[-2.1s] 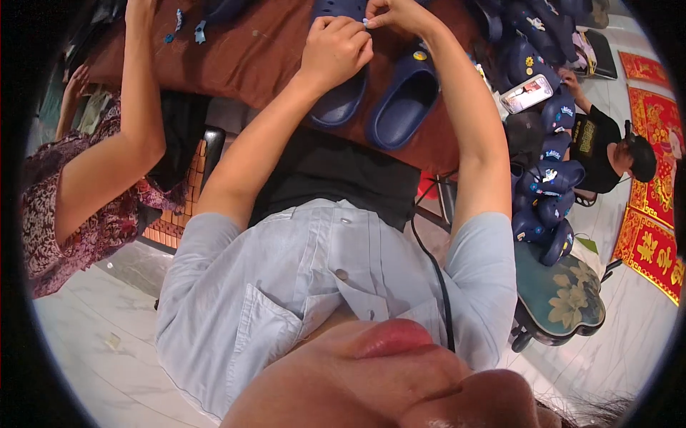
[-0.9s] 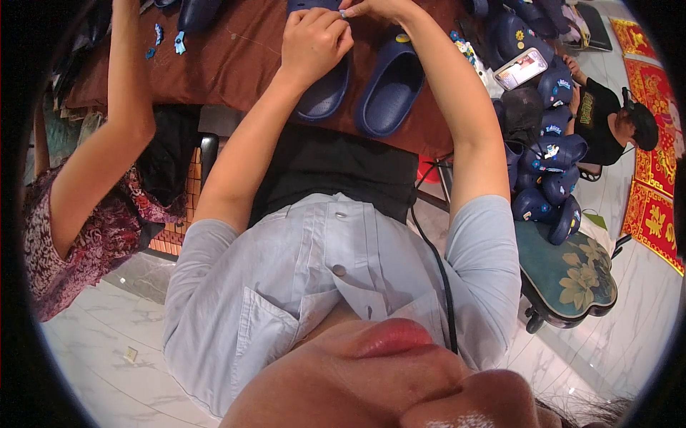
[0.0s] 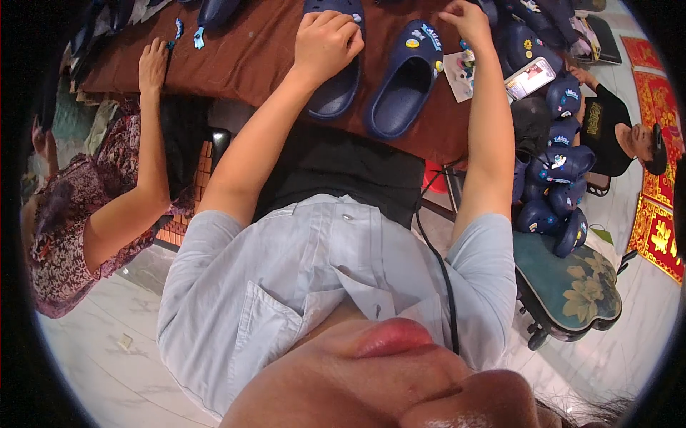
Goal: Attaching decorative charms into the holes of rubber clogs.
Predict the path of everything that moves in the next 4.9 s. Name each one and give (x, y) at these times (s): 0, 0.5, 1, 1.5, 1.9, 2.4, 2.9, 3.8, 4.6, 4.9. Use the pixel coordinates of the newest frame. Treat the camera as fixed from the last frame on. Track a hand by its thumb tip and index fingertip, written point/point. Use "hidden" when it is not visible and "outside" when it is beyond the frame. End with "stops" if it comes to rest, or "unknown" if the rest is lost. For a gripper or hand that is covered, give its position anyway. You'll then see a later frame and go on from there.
blue flower charm: hidden hidden (346, 34) outside outside outside outside outside stops
small gray-blue charm: hidden hidden hidden hidden hidden hidden hidden hidden (362, 81) (303, 50)
left hand: (355, 33)/(351, 30) (354, 31)/(356, 24) (342, 46)/(339, 28) outside (311, 1)/(310, 1) (305, 3)/(296, 4) (299, 1)/outside (312, 54)/(324, 39) (356, 90)/(359, 72) (300, 57)/(297, 47)
right hand: (437, 16)/(443, 13) (449, 32)/(456, 28) (354, 34)/(354, 37) (334, 55)/(336, 20) (334, 58)/(334, 19) (331, 62)/(331, 22) (332, 63)/(333, 23) (460, 86)/(466, 79) (367, 86)/(371, 82) (345, 81)/(349, 63)

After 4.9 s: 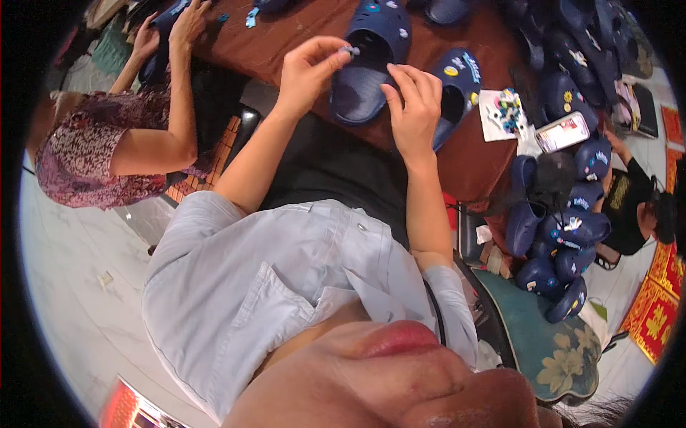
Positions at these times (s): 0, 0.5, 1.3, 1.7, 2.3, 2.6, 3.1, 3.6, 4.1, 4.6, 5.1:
small gray-blue charm: (353, 50) (362, 17) stops
small blue and white charm: hidden hidden hidden hidden hidden hidden (508, 124) (413, 42) (413, 45) (407, 45) (407, 45)
left hand: (349, 57)/(349, 47) (357, 23)/(358, 16) (347, 26)/(363, 19) (341, 27)/(357, 16) (368, 52)/(390, 38) (363, 52)/(388, 38) (366, 56)/(393, 41) (368, 56)/(393, 42) (373, 59)/(393, 45) (368, 56)/(387, 42) (413, 105)/(431, 78)
right hand: (384, 90)/(391, 73) (383, 93)/(389, 76) (383, 93)/(387, 79) (384, 90)/(386, 79) (511, 158)/(514, 153) (508, 139)/(513, 134) (506, 131)/(513, 128) (415, 45)/(425, 37) (407, 48)/(410, 39) (420, 54)/(422, 34) (485, 132)/(491, 125)

